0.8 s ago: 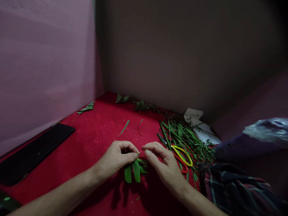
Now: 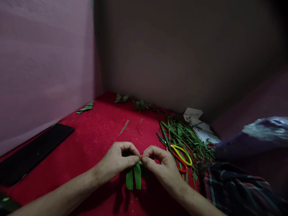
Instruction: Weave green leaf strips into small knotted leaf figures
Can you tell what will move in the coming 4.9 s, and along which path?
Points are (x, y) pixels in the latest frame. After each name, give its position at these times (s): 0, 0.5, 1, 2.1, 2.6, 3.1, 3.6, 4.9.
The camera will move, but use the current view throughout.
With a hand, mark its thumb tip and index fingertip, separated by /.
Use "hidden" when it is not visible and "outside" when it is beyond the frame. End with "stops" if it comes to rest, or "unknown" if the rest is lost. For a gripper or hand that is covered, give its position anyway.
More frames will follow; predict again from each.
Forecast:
knotted green leaf figure: (135, 172) (135, 179) (132, 181) (134, 174) (134, 176) (133, 175) (133, 172) (133, 170)
left hand: (141, 159)/(138, 159) (139, 164)/(140, 167) (134, 163)/(138, 169) (138, 159)/(138, 163) (139, 161)/(138, 163) (139, 159)/(138, 161) (140, 159)/(139, 160) (141, 157)/(138, 158)

